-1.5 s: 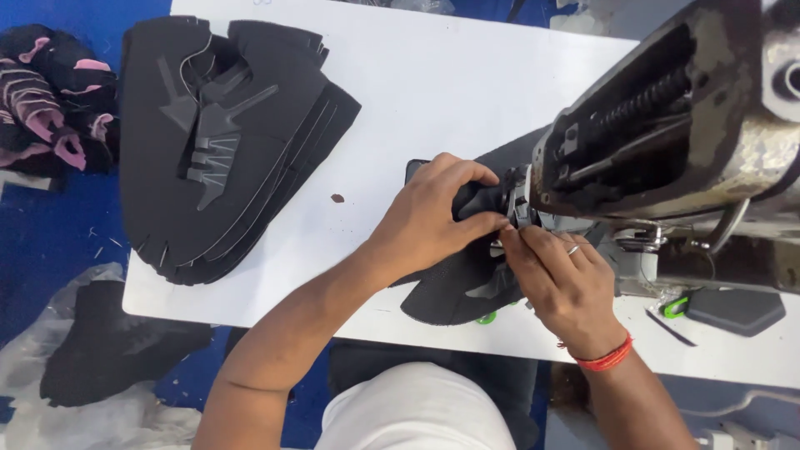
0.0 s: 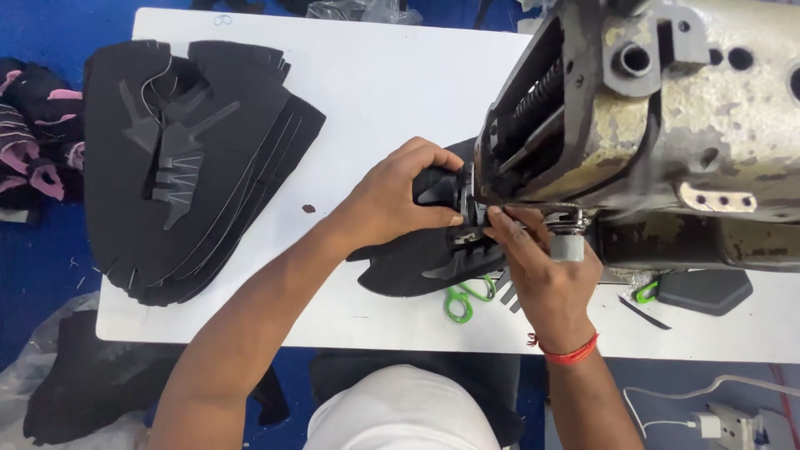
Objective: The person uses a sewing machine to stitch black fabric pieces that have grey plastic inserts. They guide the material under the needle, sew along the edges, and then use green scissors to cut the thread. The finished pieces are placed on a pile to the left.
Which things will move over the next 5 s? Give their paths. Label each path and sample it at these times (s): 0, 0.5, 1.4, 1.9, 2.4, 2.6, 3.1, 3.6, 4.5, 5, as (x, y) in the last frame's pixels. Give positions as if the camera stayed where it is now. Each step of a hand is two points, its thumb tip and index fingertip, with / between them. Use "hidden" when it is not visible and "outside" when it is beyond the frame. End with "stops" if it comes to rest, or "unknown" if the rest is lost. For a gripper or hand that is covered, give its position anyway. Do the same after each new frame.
black shoe upper with grey inserts: (444, 244) (443, 241) (462, 232) (467, 216) (462, 206) (461, 204) (456, 192) (455, 203) (456, 208) (443, 199)
left hand: (456, 223)/(456, 172) (456, 220)/(457, 166) (447, 216)/(452, 199) (454, 216)/(454, 202) (454, 211)/(455, 199) (453, 213)/(452, 201) (454, 208)/(456, 197) (439, 176)/(437, 173) (439, 187)/(437, 178) (461, 235)/(452, 224)
right hand: (496, 229)/(492, 207) (510, 220)/(496, 193) (510, 277)/(537, 250) (540, 253)/(595, 208) (517, 276)/(536, 241) (516, 276)/(531, 242) (501, 279)/(520, 245) (499, 278)/(517, 244) (504, 278)/(520, 243) (564, 224)/(577, 219)

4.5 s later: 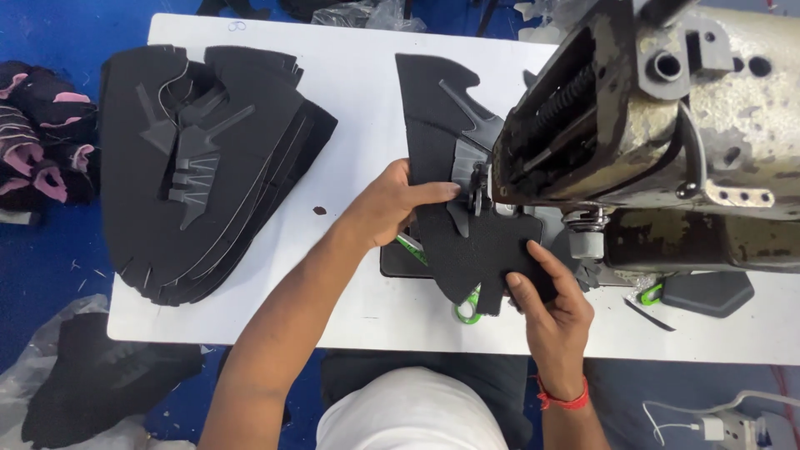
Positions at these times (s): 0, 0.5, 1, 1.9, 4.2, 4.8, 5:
black shoe upper with grey inserts: (462, 210) (448, 200) (445, 197) (470, 197) (425, 157) stops
left hand: (452, 188)/(449, 179) (474, 235)/(465, 224) (480, 233)/(476, 227) (466, 210)/(420, 129) unknown
right hand: (515, 277)/(531, 243) (573, 223)/(586, 219) (569, 216)/(575, 217) (522, 280)/(525, 255) (590, 210)/(590, 193) (602, 198)/(604, 203) (616, 208)/(617, 200)

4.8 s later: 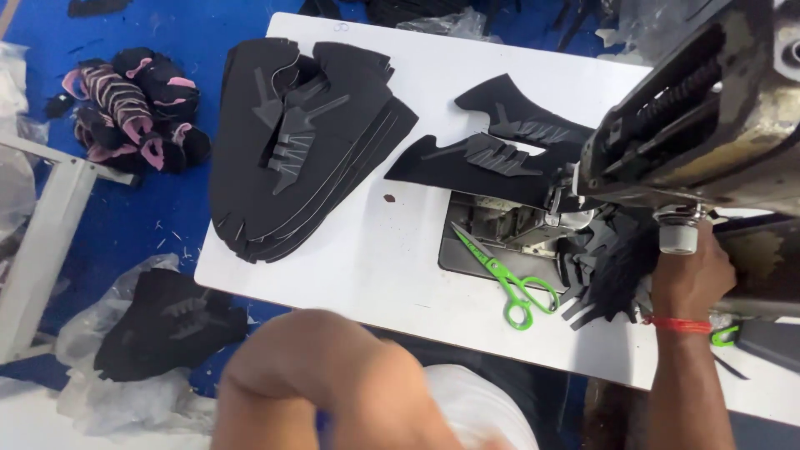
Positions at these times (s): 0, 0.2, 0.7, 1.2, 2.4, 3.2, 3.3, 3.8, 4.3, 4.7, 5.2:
black shoe upper with grey inserts: (288, 145) (288, 145) (277, 143) (391, 284) (504, 300) stops
small grey strip: hidden hidden (602, 289) (552, 423) (584, 356) (556, 323) stops
right hand: (677, 230)/(678, 237) (693, 239)/(694, 231) (631, 277)/(645, 268) (602, 404)/(604, 377) (597, 357)/(612, 344) (580, 331)/(567, 310) (578, 330)/(564, 308) (578, 332)/(565, 310) (586, 323)/(565, 308) (569, 330)/(559, 309) (559, 330)/(555, 310)

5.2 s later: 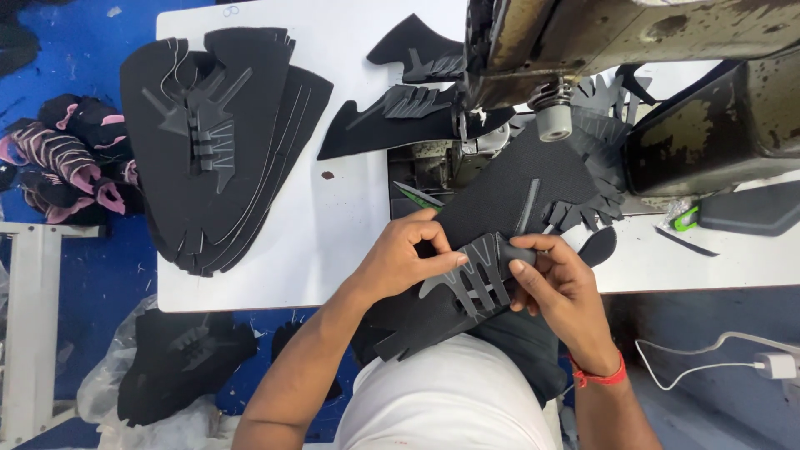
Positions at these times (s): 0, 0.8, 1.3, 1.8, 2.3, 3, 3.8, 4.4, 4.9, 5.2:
black shoe upper with grey inserts: (471, 255) (474, 256) (473, 255) (477, 249) (470, 242) (427, 210) (428, 181) (429, 166) (437, 186) (434, 183)
small grey strip: (515, 255) (517, 258) (516, 258) (521, 263) (510, 268) (467, 232) (485, 173) (493, 137) (480, 160) hidden
left hand: (462, 263)/(442, 264) (464, 266)/(442, 265) (464, 266)/(448, 251) (477, 255)/(460, 224) (469, 243)/(471, 218) (438, 197)/(427, 190) (446, 151)/(447, 144) (448, 125)/(447, 120) (448, 173)/(432, 98) (448, 164)/(433, 104)
right hand: (519, 263)/(513, 244) (505, 275)/(517, 246) (503, 275)/(517, 247) (502, 279)/(521, 253) (495, 279)/(498, 258) (458, 246)/(460, 224) (472, 183)/(474, 160) (473, 150)/(491, 123) (485, 175)/(479, 154) (478, 164)/(472, 138)

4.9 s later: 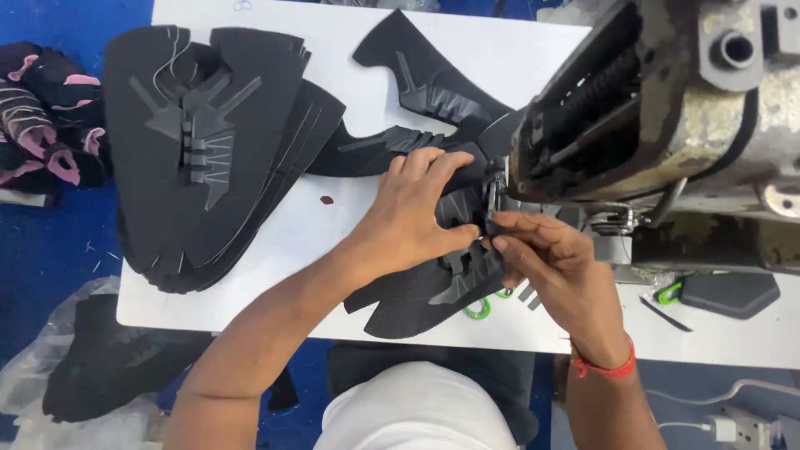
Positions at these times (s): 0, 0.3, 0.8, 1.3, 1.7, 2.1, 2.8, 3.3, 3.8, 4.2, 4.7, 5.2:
black shoe upper with grey inserts: (456, 244) (457, 242) (459, 242) (457, 243) (458, 243) (459, 243) (458, 243) (462, 245) (460, 237) (460, 226) (457, 219) (453, 206)
small grey strip: (502, 225) hidden hidden hidden hidden hidden (508, 210) (510, 214) (506, 216) hidden hidden hidden
left hand: (470, 234)/(466, 155) (472, 225)/(465, 161) (471, 226)/(466, 157) (465, 220)/(465, 156) (466, 221)/(465, 157) (466, 220)/(466, 157) (483, 219)/(464, 159) (484, 227)/(464, 161) (483, 221)/(468, 158) (480, 216)/(472, 148) (477, 214)/(474, 144) (472, 203)/(476, 130)
right hand: (506, 242)/(501, 217) (504, 234)/(503, 207) (502, 229)/(501, 217) (500, 236)/(494, 214) (504, 233)/(499, 214) (496, 228)/(496, 219) (507, 240)/(504, 222) (514, 234)/(519, 207) (514, 231)/(521, 205) (515, 220)/(524, 200) (514, 217)/(524, 200) (443, 309)/(441, 294)

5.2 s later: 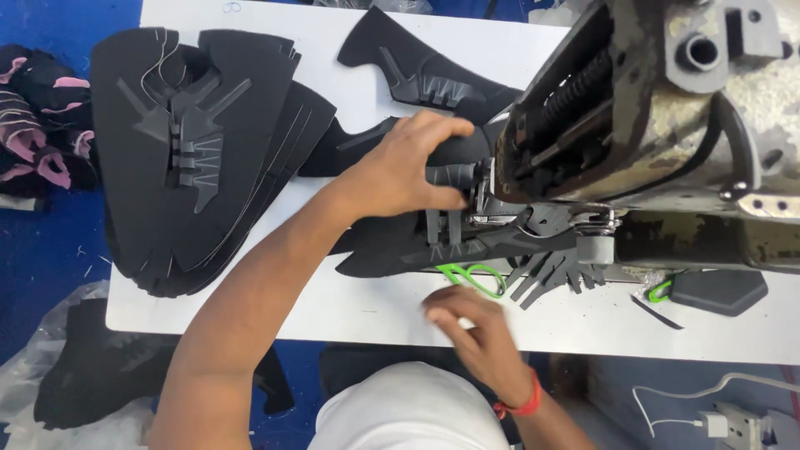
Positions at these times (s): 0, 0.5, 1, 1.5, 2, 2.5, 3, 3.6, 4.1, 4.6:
black shoe upper with grey inserts: (412, 103) (412, 103) (412, 103) (412, 103) (412, 103) (412, 103) (412, 103) (322, 184) (322, 193) (314, 212)
black shoe upper with grey inserts: (444, 206) (463, 211) (457, 199) (456, 202) (454, 203) (454, 210) (457, 203) (450, 206) stops
green scissors: (465, 278) hidden hidden hidden hidden hidden hidden (402, 241) (475, 322) (437, 277)
left hand: (461, 202)/(465, 130) (446, 217)/(440, 187) (446, 211)/(444, 194) (447, 212)/(448, 193) (455, 216)/(452, 210) (453, 214)/(452, 199) (453, 208)/(453, 195) (390, 211)/(383, 181) (387, 225)/(364, 162) (387, 224)/(350, 165)
right hand: (435, 308)/(432, 293) (538, 264)/(535, 244) (567, 247)/(565, 216) (532, 240)/(493, 204) (539, 238)/(495, 198) (535, 242)/(496, 203) (534, 250)/(500, 207) (471, 300)/(470, 270) (457, 342)/(470, 331) (417, 307)/(439, 292)

